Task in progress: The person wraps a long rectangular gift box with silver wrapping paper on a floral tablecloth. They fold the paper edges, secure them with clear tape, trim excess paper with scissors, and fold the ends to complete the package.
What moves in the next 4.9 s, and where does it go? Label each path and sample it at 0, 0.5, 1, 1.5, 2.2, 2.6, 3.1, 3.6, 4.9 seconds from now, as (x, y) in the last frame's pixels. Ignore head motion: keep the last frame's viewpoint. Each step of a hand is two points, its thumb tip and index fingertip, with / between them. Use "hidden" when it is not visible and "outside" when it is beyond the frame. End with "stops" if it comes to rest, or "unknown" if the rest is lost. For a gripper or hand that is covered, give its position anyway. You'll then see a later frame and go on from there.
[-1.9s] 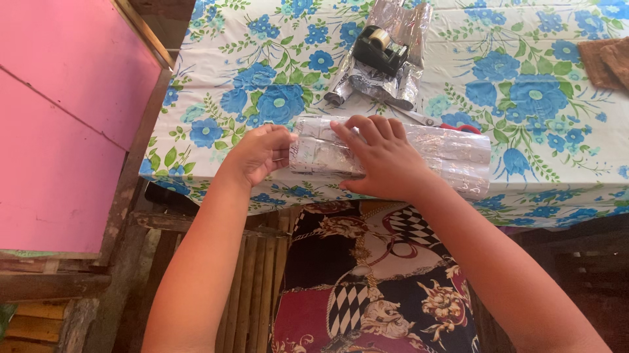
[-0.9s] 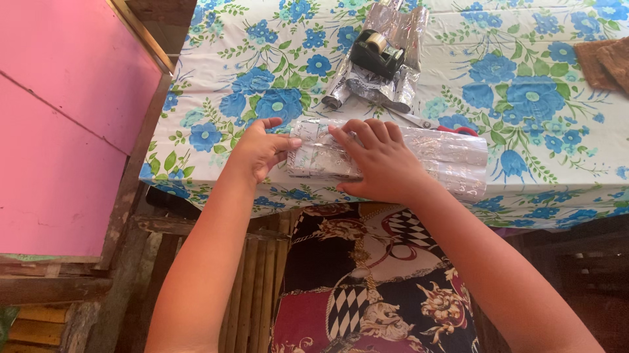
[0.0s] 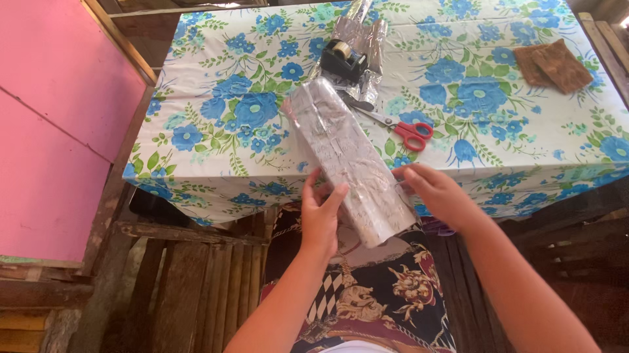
long gift box in silver wrapping paper: (349, 162) (386, 153) (379, 159) (381, 152) (384, 145) (379, 145) (382, 146) (378, 148) (383, 260)
left hand: (344, 187)/(321, 168) (356, 168)/(357, 153) (355, 225)/(350, 174) (362, 213)/(351, 171) (376, 172)/(350, 133) (370, 162)/(349, 133) (373, 169)/(357, 140) (368, 179)/(357, 147) (371, 307)/(378, 267)
right hand: (409, 176)/(394, 177) (406, 217)/(417, 177) (402, 219)/(416, 176) (395, 212)/(416, 170) (404, 205)/(422, 160) (401, 188)/(392, 162) (393, 195)/(402, 166) (408, 191)/(432, 148) (388, 262)/(403, 233)

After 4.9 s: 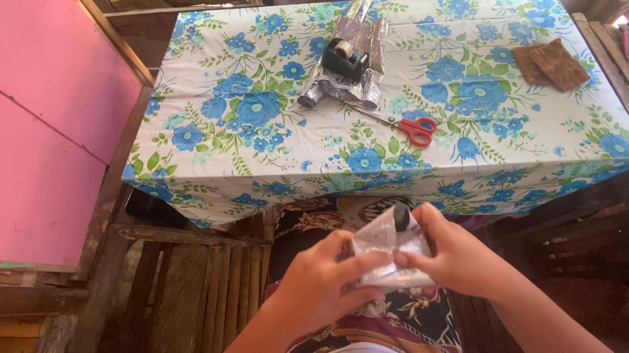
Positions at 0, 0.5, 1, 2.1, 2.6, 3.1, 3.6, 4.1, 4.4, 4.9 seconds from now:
long gift box in silver wrapping paper: (391, 252) (381, 195) (376, 213) (359, 203) (358, 201) (362, 207) (359, 208) (361, 216) (366, 231) (377, 245)
small piece of clear tape: hidden hidden hidden hidden hidden hidden hidden (387, 68) (409, 186) (390, 241)
left hand: (382, 298)/(388, 258) (369, 239)/(381, 193) (354, 250)/(372, 210) (353, 232)/(354, 196) (351, 233)/(355, 197) (350, 237)/(357, 202) (355, 239)/(354, 203) (349, 241)/(357, 206) (348, 259)/(366, 224) (356, 277)/(377, 240)
right hand: (396, 255)/(410, 225) (387, 199)/(398, 140) (406, 270)/(404, 159) (366, 55)/(369, 61) (356, 47)/(371, 59) (374, 50)/(378, 55) (380, 64)/(379, 66) (392, 61)/(394, 65) (419, 183)/(419, 184) (399, 250)/(400, 247)

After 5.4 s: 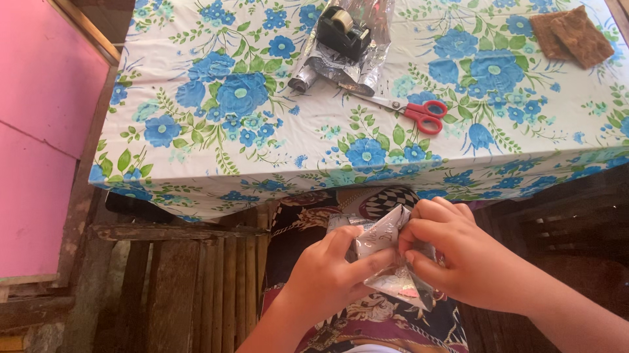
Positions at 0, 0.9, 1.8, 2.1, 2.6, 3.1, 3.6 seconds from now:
left hand: (366, 290)/(393, 255) (368, 277)/(396, 250) (375, 280)/(394, 253) (376, 280)/(395, 251) (379, 282)/(396, 258) (376, 282)/(394, 255) (385, 279)/(399, 260)
right hand: (410, 261)/(408, 253) (406, 267)/(412, 254) (425, 268)/(416, 263) (421, 271)/(406, 253) (415, 267)/(401, 231) (408, 265)/(392, 227) (415, 269)/(401, 234)

